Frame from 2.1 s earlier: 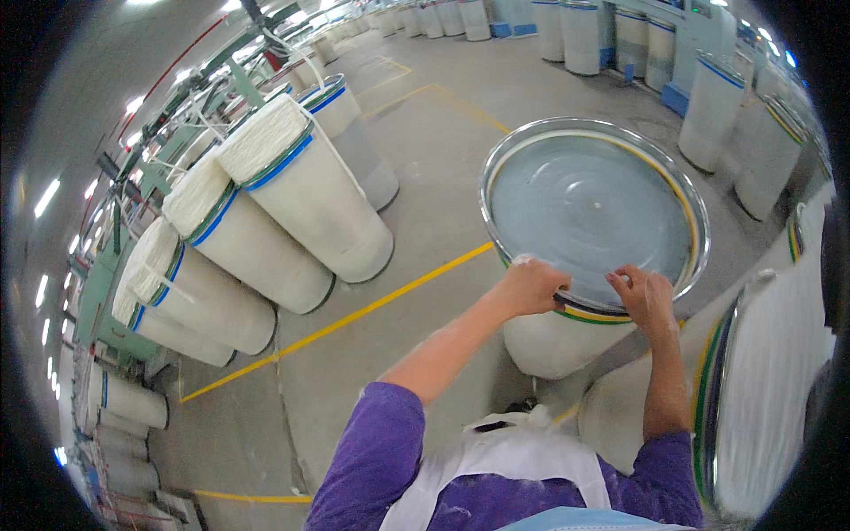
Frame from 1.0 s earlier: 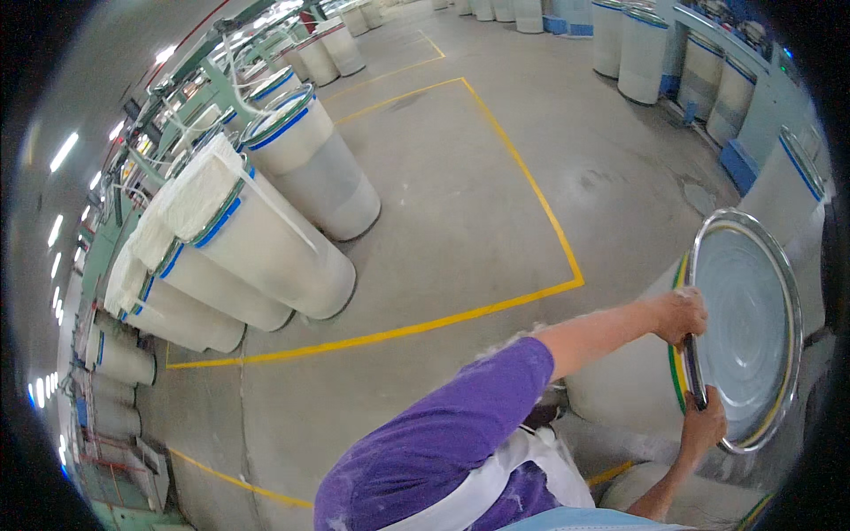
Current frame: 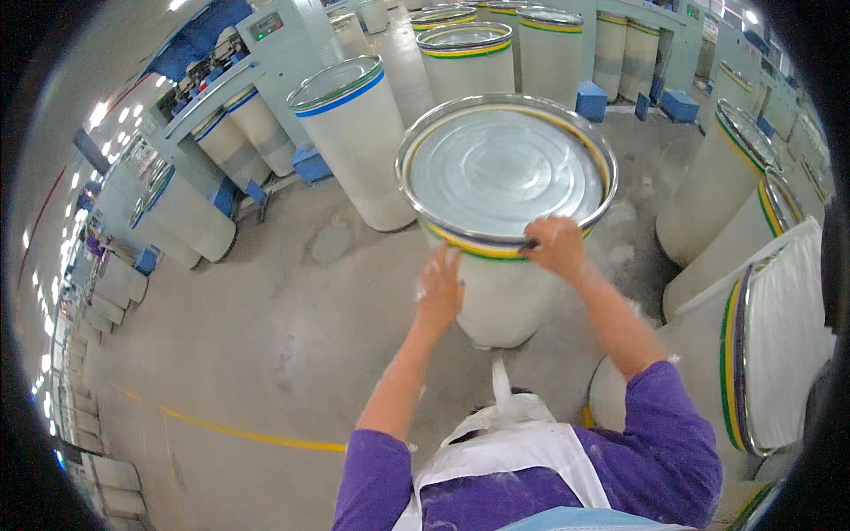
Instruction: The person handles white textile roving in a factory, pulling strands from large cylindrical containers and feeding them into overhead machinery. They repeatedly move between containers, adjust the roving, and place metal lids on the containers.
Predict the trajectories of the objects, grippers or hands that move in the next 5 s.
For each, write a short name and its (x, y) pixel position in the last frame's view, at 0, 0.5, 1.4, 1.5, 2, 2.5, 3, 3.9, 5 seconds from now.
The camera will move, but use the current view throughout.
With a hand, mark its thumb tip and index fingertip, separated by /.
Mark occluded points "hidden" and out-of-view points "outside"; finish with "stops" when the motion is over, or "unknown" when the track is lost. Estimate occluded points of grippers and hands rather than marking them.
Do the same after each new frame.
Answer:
empty can with grey top plate and yellow-green bands: (505, 212) (518, 134) hidden hidden hidden hidden hidden hidden hidden
left hand: (463, 295)/(461, 269) (382, 512)/(384, 516) (578, 498)/(575, 498) (572, 509)/(572, 506) outside outside unknown
right hand: (524, 253)/(534, 239) (545, 197)/(545, 186) (478, 526)/(476, 520) outside/(465, 527) outside outside unknown

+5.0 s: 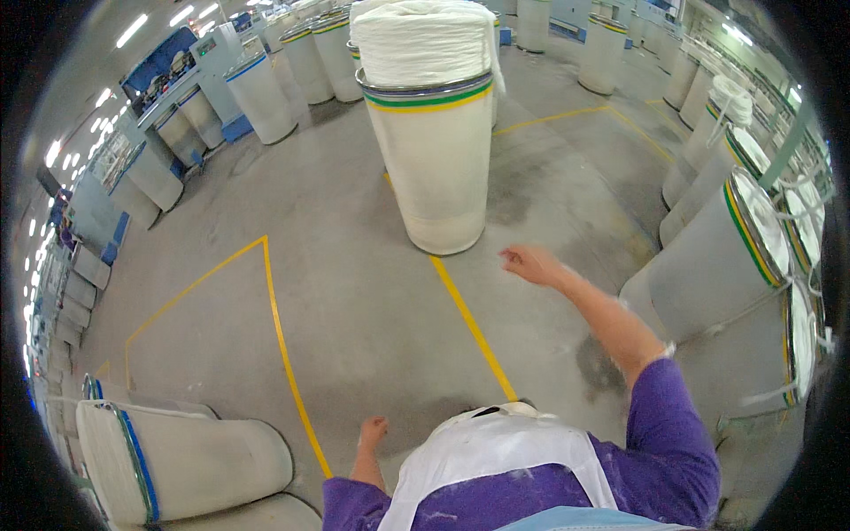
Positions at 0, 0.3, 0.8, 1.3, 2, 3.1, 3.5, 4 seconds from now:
green-yellow banded can heaped with white roving: (432, 126) (432, 126) (426, 93) (441, 97) (524, 133) (695, 400) (684, 487) outside
long white roving end of the heaped can: (498, 73) (498, 73) (498, 73) (522, 62) (512, 91) hidden hidden hidden
left hand: (384, 424)/(384, 423) (406, 432)/(405, 432) (406, 368)/(401, 372) (375, 258)/(369, 255) (434, 136)/(452, 128) (586, 346)/(606, 351) (682, 394)/(695, 401) (712, 478)/(720, 485)
right hand: (505, 266)/(505, 255) (416, 143)/(413, 128) (387, 101)/(389, 98) (462, 118)/(461, 109) (601, 163)/(604, 149) (605, 460)/(609, 451) outside (695, 507)/(690, 519)

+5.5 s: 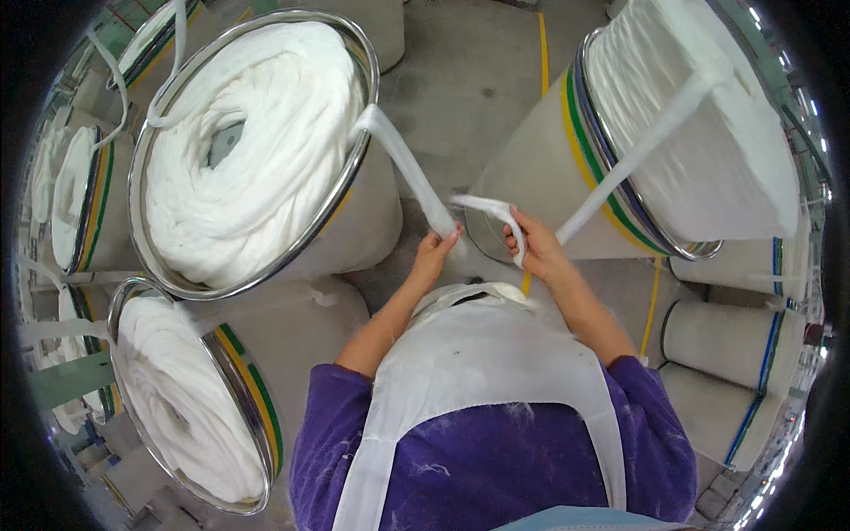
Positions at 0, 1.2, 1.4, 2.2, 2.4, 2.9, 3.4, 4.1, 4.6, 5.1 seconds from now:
thin wooden stick: hidden hidden hidden hidden hidden (627, 287) (478, 166) (449, 198) (335, 158) (297, 150)
long white roving end of the heaped can: (584, 212) (591, 200) (596, 202) (595, 212) (581, 201) (582, 230) (616, 251) (627, 294) (587, 280) (498, 292)
short white roving tail: (414, 179) (435, 163) (435, 159) (438, 159) (425, 169) (428, 165) (440, 179) (443, 273) (385, 252) (336, 229)
left hand: (452, 229)/(458, 224) (511, 225)/(492, 184) (513, 212)/(494, 180) (491, 219)/(477, 177) (470, 229)/(455, 187) (461, 208)/(447, 159) (540, 250)/(497, 180) (521, 248)/(531, 222) (481, 230)/(492, 196) (415, 208)/(435, 189)
right hand: (512, 205)/(505, 216) (530, 241)/(528, 237) (544, 281)/(553, 250) (422, 321)/(421, 306) (425, 304)/(426, 300) (645, 169)/(570, 191) outside/(283, 21) (490, 266)/(414, 200) (400, 245)/(379, 206) (305, 188)/(308, 171)

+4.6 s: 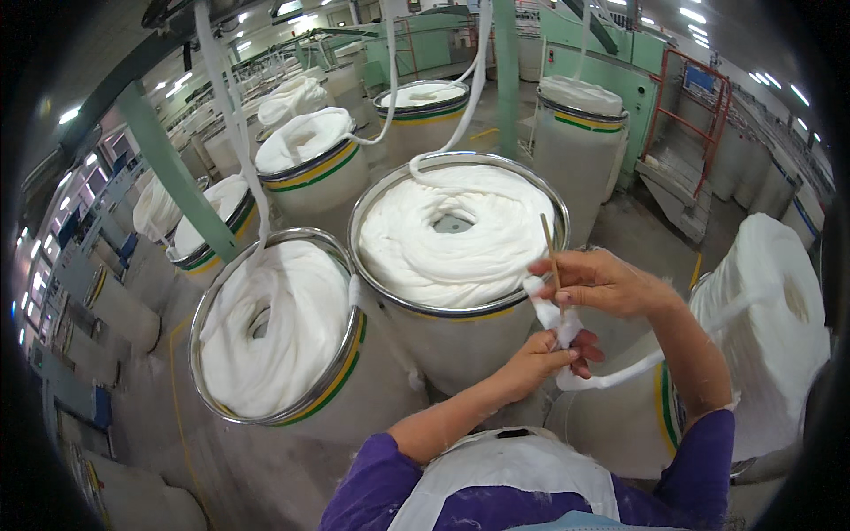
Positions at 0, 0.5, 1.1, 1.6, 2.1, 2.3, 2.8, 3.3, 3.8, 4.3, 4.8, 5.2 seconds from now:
thin wooden stick: (551, 259) (523, 254) hidden hidden (162, 448) (147, 445) (137, 372) (186, 341) hidden hidden hidden hidden
long white roving end of the heaped can: (624, 374) (572, 383) (557, 397) hidden hidden hidden hidden hidden hidden hidden hidden hidden
short white roving tail: (545, 308) (514, 302) (487, 332) hidden hidden hidden hidden hidden hidden hidden hidden hidden
left hand: (580, 349)/(594, 339) (549, 330)/(564, 331) (390, 461)/(392, 457) outside outside outside (227, 490)/(232, 493) (126, 355)/(129, 358) (110, 262)/(113, 262) (132, 219)/(135, 222) (158, 183)/(160, 186) (180, 170)/(182, 172)
right hand: (555, 304)/(552, 291) (515, 272)/(519, 268) (430, 82)/(424, 87) (209, 315)/(212, 308) (161, 442)/(159, 428) (146, 440)/(147, 429) (137, 378)/(143, 379) (185, 344)/(191, 343) (207, 316)/(214, 314) (191, 251)/(195, 253) (214, 210)/(216, 212) (188, 190)/(190, 193)

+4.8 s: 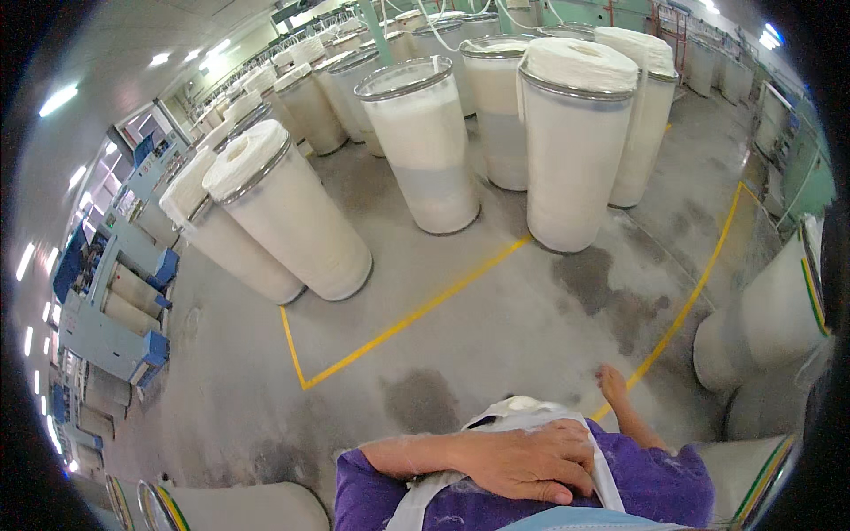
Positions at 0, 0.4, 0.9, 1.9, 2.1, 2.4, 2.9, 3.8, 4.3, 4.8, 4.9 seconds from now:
translucent metal-rimmed can partly filled with roving: (421, 146) (421, 146) (421, 146) (408, 136) (401, 137) (389, 128) (374, 114) (360, 91) (357, 84) stops
long cream-white roving strand: hidden (433, 67) (433, 67) (433, 67) (433, 67) (382, 64) (391, 63) (378, 66) stops
left hand: (568, 506)/(565, 494) (422, 216)/(429, 224) (405, 129)/(404, 129) (381, 104)/(376, 111) (373, 102)/(367, 109) (362, 98)/(358, 104) (353, 89)/(348, 96) (337, 90)/(336, 91) (319, 145)/(317, 150) (371, 64)/(370, 61) (383, 67)/(385, 58)
right hand: (598, 374)/(597, 375) (431, 283)/(431, 289) (420, 189)/(417, 190) (429, 71)/(432, 71) (421, 73)/(423, 73) (391, 66)/(385, 64) (410, 32)/(413, 35) (394, 32)/(397, 38) (392, 40)/(393, 43) (385, 78)/(388, 77) (390, 78)/(391, 82)

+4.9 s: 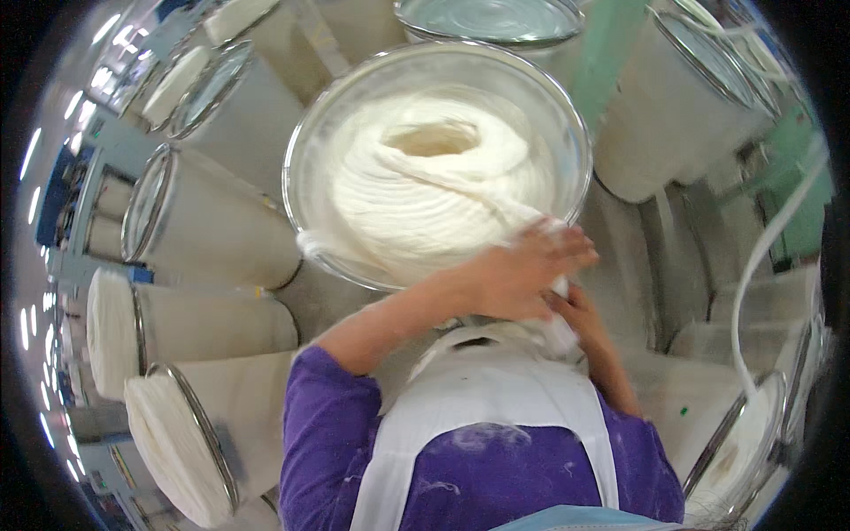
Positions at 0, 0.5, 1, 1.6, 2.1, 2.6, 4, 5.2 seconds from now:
long cream-white roving strand: (531, 220) (622, 216) (434, 130) (433, 129) (490, 136) (468, 88) hidden outside
left hand: (548, 312)/(588, 255) (602, 269)/(600, 265) (395, 163)/(425, 178) (426, 156)/(445, 140) (477, 175)/(450, 145) (456, 179)/(431, 102) unknown
right hand: (544, 298)/(539, 288) (606, 240)/(604, 227) (526, 270)/(521, 261) (561, 311)/(558, 301) (479, 89)/(454, 95) (398, 6)/outside unknown

